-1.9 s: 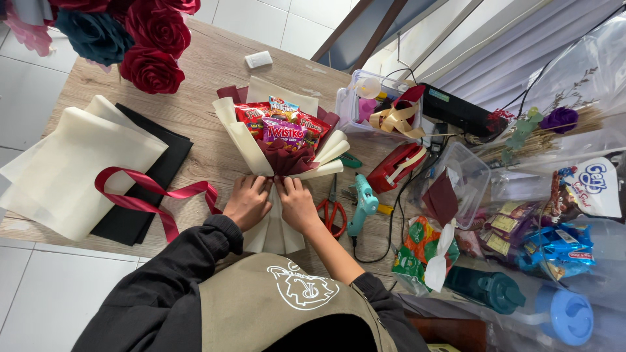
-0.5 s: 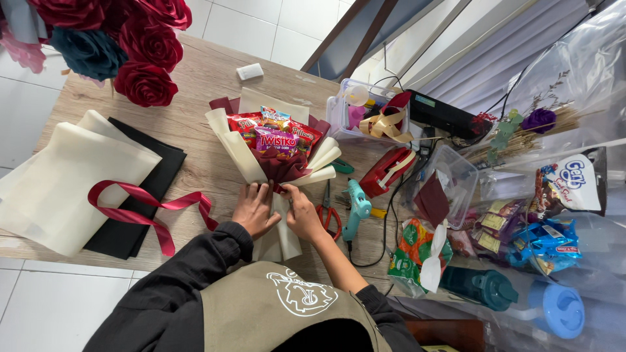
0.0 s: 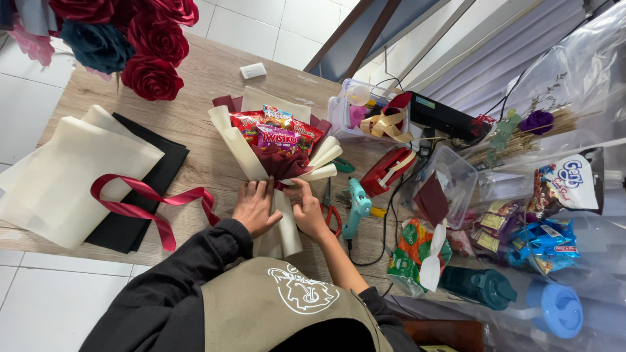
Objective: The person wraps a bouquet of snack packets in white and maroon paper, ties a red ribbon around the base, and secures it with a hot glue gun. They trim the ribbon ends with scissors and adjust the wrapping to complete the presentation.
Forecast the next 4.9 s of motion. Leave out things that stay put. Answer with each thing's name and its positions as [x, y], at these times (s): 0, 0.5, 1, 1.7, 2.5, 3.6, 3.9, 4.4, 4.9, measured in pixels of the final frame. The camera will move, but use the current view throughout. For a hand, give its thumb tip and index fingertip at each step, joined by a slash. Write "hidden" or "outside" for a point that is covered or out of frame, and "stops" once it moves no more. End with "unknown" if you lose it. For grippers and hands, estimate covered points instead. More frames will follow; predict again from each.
snack bouquet wrapped in white and maroon paper: [277, 156] [277, 157] [273, 158] [276, 160] [279, 160] [265, 147] [273, 139] [262, 149] [272, 153]
left hand: [277, 212]/[271, 178] [288, 206]/[270, 193] [282, 217]/[266, 185] [277, 220]/[266, 189] [268, 215]/[262, 187] [267, 204]/[264, 175] [272, 184]/[274, 175] [264, 187]/[254, 188] [279, 202]/[260, 189]
right hand: [300, 206]/[292, 180] [307, 197]/[300, 190] [327, 169]/[327, 166] [331, 178]/[339, 171] [317, 200]/[315, 197] [281, 187]/[288, 172] [267, 194]/[312, 181] [281, 198]/[305, 188] [294, 199]/[295, 189]

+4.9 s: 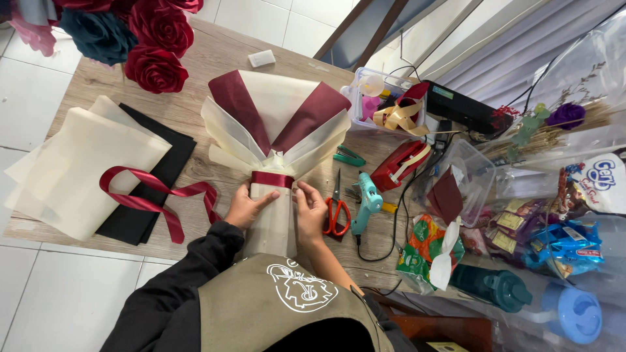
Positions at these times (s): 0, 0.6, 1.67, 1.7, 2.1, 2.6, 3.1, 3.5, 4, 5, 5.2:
snack bouquet wrapped in white and maroon paper: [276, 142] [277, 151] [284, 140] [284, 140] [287, 141] [287, 142] [285, 145] [285, 139] [282, 129] [273, 139] [274, 139]
left hand: [283, 193]/[263, 179] [293, 185]/[251, 179] [292, 186]/[252, 173] [293, 184]/[252, 173] [292, 183]/[254, 173] [290, 184]/[254, 174] [289, 186]/[254, 165] [287, 182]/[258, 165] [286, 186]/[253, 167] [274, 204]/[270, 177] [275, 204]/[270, 177]
right hand: [299, 190]/[300, 180] [288, 194]/[293, 185] [291, 198]/[293, 183] [290, 198]/[292, 184] [299, 187]/[300, 184] [299, 185]/[297, 184] [297, 187]/[293, 186] [295, 186]/[292, 185] [322, 164]/[339, 157] [278, 203]/[278, 179] [278, 204]/[278, 179]

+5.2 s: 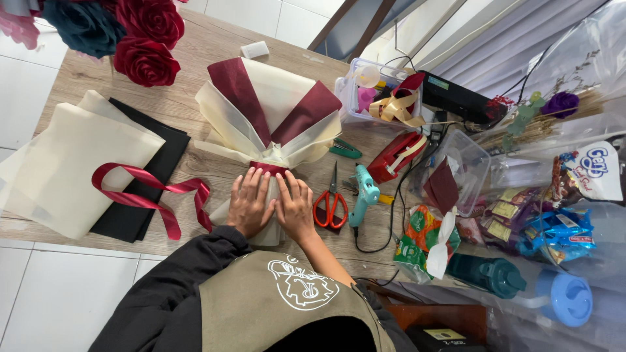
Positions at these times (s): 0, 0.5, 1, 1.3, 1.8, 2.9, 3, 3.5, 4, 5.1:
turquoise hot glue gun: [367, 192] [366, 190] [322, 177] [293, 162] [292, 161] [325, 164] [341, 169] [350, 186] stops
left hand: [275, 200]/[270, 173] [275, 199]/[270, 174] [274, 200]/[271, 177] [273, 200]/[269, 178] [275, 199]/[270, 178] [274, 199]/[270, 178] [275, 200]/[270, 178] [274, 199]/[270, 177] [273, 198]/[269, 177] [255, 169]/[255, 165]
right hand: [278, 199]/[277, 175] [349, 198]/[386, 203] [303, 187]/[313, 193] [289, 178]/[304, 179] [287, 176]/[300, 176] [316, 178]/[325, 179] [320, 179]/[330, 178] [340, 197]/[349, 196] [359, 219]/[369, 202] [282, 172]/[286, 171]

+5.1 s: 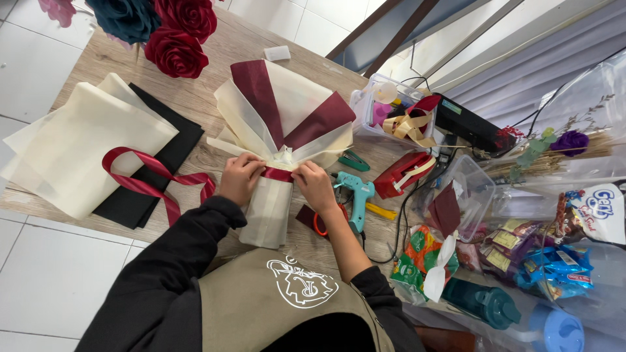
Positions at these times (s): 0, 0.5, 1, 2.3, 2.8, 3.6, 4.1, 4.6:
left hand: [265, 169]/[265, 166] [265, 170]/[262, 167] [268, 170]/[262, 163] [270, 168]/[265, 159] [272, 161]/[267, 156] [286, 193]/[274, 165] [285, 193]/[275, 162] [282, 193]/[276, 159]
right hand: [291, 175]/[295, 175] [291, 176]/[295, 175] [292, 174]/[297, 174] [291, 173]/[298, 173] [294, 169]/[298, 169] [297, 169]/[298, 165] [294, 184]/[288, 167] [288, 185]/[287, 163]

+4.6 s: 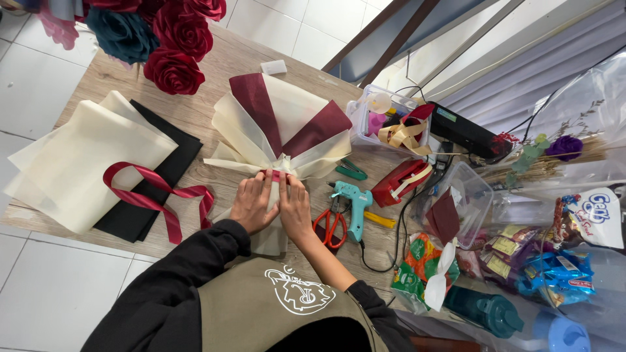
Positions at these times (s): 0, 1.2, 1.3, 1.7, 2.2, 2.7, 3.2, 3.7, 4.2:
snack bouquet wrapped in white and maroon paper: [280, 145] [281, 143] [281, 142] [280, 142] [280, 141] [280, 146] [284, 127] [298, 139] [337, 118]
left hand: [278, 203]/[271, 170] [278, 203]/[280, 171] [279, 202]/[279, 170] [279, 202]/[282, 170] [274, 199]/[271, 168] [281, 202]/[266, 169] [257, 191]/[229, 173] [234, 125]/[213, 118] [306, 219]/[286, 183]
right hand: [283, 195]/[282, 173] [284, 204]/[282, 177] [283, 205]/[282, 176] [283, 203]/[287, 175] [286, 200]/[281, 169] [278, 197]/[284, 184] [291, 202]/[305, 175] [302, 217]/[318, 185] [316, 200]/[340, 177]

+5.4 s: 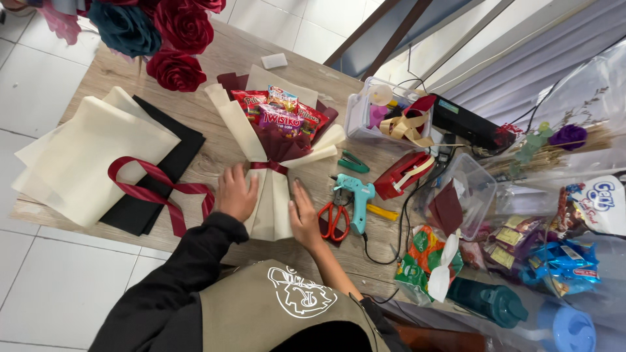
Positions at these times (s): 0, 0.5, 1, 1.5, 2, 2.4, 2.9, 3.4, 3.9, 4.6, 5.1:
left hand: [256, 176]/[242, 167] [270, 191]/[269, 161] [268, 192]/[274, 165] [233, 146]/[234, 140] [249, 154]/[242, 152] [248, 166]/[245, 162] [249, 168]/[248, 170] [265, 171]/[255, 165] [264, 172]/[254, 168] [263, 166]/[238, 159] [263, 163]/[238, 158]
right hand: [291, 203]/[292, 183] [271, 209]/[275, 184] [267, 210]/[272, 185] [310, 173]/[315, 160] [287, 170]/[300, 167] [279, 174]/[291, 174] [273, 174]/[290, 173] [278, 176]/[293, 171] [271, 174]/[289, 166] [277, 170]/[289, 168] [277, 168]/[300, 167]

